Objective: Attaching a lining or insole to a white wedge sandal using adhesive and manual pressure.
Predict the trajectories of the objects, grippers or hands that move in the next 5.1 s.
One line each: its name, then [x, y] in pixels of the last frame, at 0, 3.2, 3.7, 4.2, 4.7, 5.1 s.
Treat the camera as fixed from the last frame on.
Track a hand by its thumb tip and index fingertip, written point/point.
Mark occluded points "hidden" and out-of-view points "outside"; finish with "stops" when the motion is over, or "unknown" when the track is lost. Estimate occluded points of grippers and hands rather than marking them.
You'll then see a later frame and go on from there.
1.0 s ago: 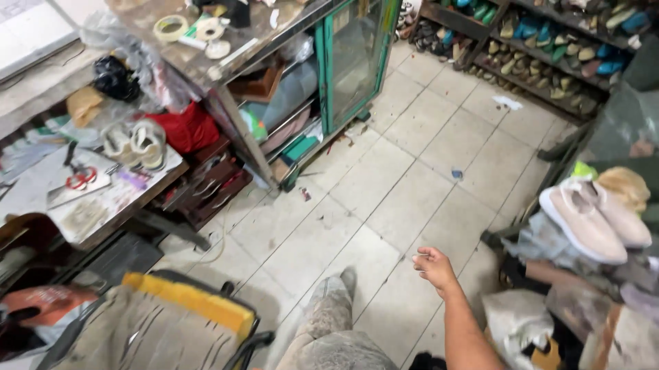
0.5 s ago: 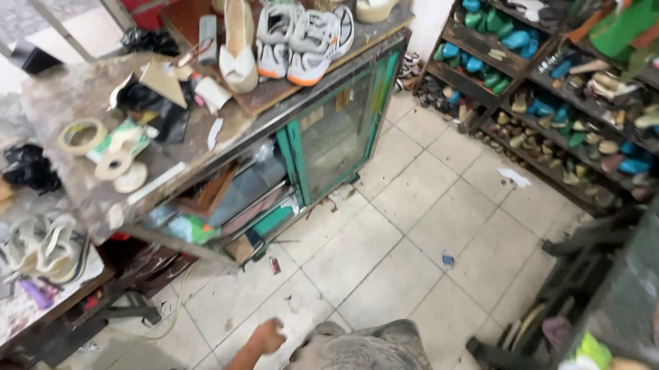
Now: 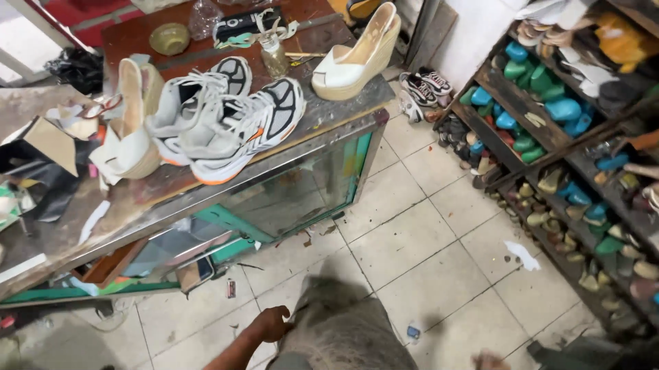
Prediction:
pair of white and grey sneakers: [206, 115] [7, 210] [33, 231] stops
white wedge sandal: [357, 62] [357, 62] [357, 62] [376, 69] [379, 59] [378, 72]
left hand: [294, 324]/[287, 315] outside [8, 185]/outside [243, 137]/[220, 138] [414, 51]/[392, 17] [375, 40]/[361, 19]

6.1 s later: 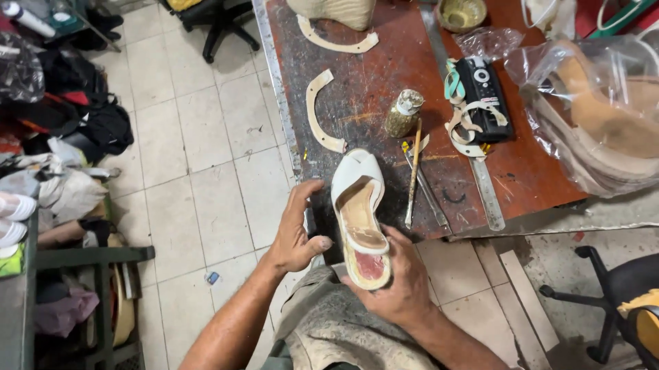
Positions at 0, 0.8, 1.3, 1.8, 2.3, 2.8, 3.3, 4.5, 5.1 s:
white wedge sandal: [360, 218] [372, 155] [379, 177] [383, 194] [355, 169] stops
curved white heel strap: [313, 118] [313, 118] [313, 118] [314, 120] [276, 132] [305, 139] [304, 100] [342, 83] [331, 79]
curved white heel strap: [335, 46] [335, 46] [335, 46] [335, 46] [335, 46] [335, 46] [335, 46] [335, 46] outside
left hand: [326, 240]/[323, 184] [332, 39]/[332, 20] [332, 87]/[353, 83] [294, 120]/[295, 117] [253, 142]/[244, 132] [285, 136]/[280, 128] [265, 141]/[282, 114] [295, 56]/[306, 41] [306, 8]/outside
right hand: [343, 280]/[390, 240] [378, 220]/[431, 179] unknown

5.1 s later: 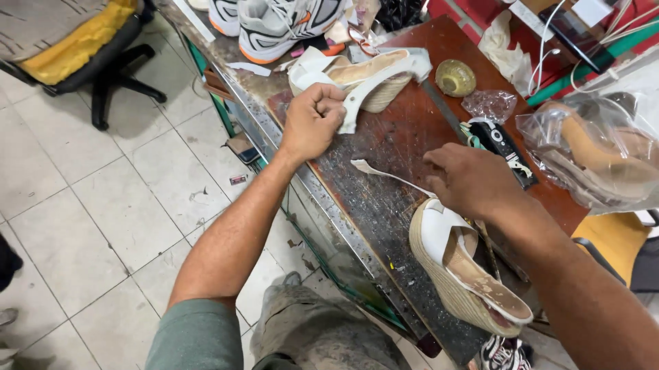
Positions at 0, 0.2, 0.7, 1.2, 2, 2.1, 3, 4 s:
white wedge sandal: [461, 269] [461, 269] [461, 269] [461, 269] [461, 269] [461, 269] [397, 92] hidden
white wedge sandal: [355, 75] [355, 75] [355, 75] [355, 75] [355, 75] [350, 83] [265, 76] [467, 300]
curved white heel strap: [379, 76] [380, 75] [372, 112] [381, 149] [489, 284] [484, 304] [412, 114] [549, 266]
left hand: [340, 114]/[343, 98] [356, 121]/[353, 101] [363, 148]/[357, 122] [332, 175]/[333, 150] [333, 140]/[336, 137] [332, 121]/[335, 108] [248, 115]/[234, 62] [452, 292]/[476, 264]
right hand: [429, 182]/[428, 164] [420, 182]/[410, 153] [414, 195]/[397, 164] [436, 178]/[426, 152] [524, 323]/[534, 323] [488, 349]/[517, 352] [416, 122]/[452, 119] [611, 313]/[605, 303]

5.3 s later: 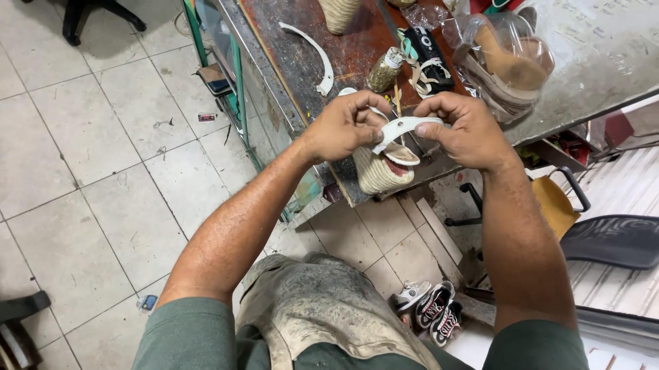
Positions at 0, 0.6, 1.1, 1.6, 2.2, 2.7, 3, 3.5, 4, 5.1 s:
white wedge sandal: [381, 162] [378, 150] [400, 153] [403, 147] [387, 147] [358, 132] [407, 140] [399, 144] [398, 147] [400, 154]
curved white heel strap: [405, 124] [427, 167] [446, 135] [456, 179] [506, 173] [436, 151] [397, 57] [346, 106] [333, 148] [338, 154]
left hand: [384, 138]/[393, 112] [363, 161]/[397, 137] [389, 166]/[405, 140] [383, 164]/[401, 142] [437, 155]/[462, 134] [436, 160]/[453, 140] [392, 111]/[389, 101] [370, 136]/[356, 120] [366, 164]/[310, 141] [378, 159]/[362, 155]
right hand: [414, 131]/[413, 113] [445, 181]/[453, 177] [462, 141]/[462, 135] [457, 189]/[459, 181] [430, 180]/[431, 174] [440, 154]/[436, 150] [487, 143]/[493, 124] [408, 129]/[423, 130] [401, 141]/[401, 133] [395, 137]/[393, 128]

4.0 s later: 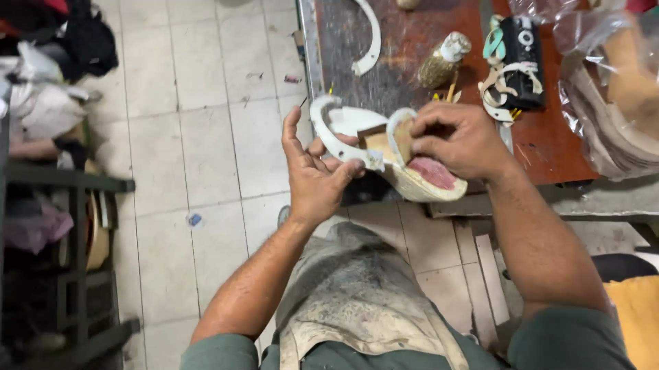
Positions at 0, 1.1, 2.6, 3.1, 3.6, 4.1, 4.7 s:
left hand: [357, 161]/[303, 116] [380, 161]/[362, 151] [382, 157]/[362, 150] [384, 157]/[363, 151] [388, 158]/[365, 151] stops

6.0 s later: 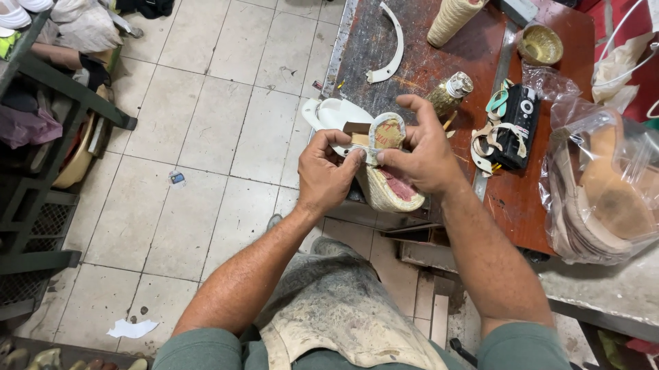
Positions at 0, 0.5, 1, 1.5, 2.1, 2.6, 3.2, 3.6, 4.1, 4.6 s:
white wedge sandal: [379, 159] [377, 159] [380, 159] [379, 179] [371, 179] [378, 185] [371, 177] stops
curved white heel strap: [313, 119] [313, 118] [334, 115] [367, 128] [416, 178] [433, 169] [409, 175] [407, 179] [404, 177] [393, 178]
left hand: [357, 151]/[346, 140] [360, 150]/[347, 140] [376, 157]/[358, 121] [368, 178]/[379, 160] [375, 172]/[370, 163] [378, 165]/[395, 169] [378, 161]/[385, 169] [380, 161]/[387, 165] [379, 161]/[387, 164] [372, 167]/[383, 164]
right hand: [378, 165]/[397, 108] [372, 155]/[381, 124] [395, 166]/[405, 102] [398, 112]/[365, 77] [428, 184]/[413, 168] [444, 161]/[442, 167] [415, 190]/[421, 176] [402, 194]/[416, 192] [404, 185]/[412, 187] [393, 182]/[399, 185]

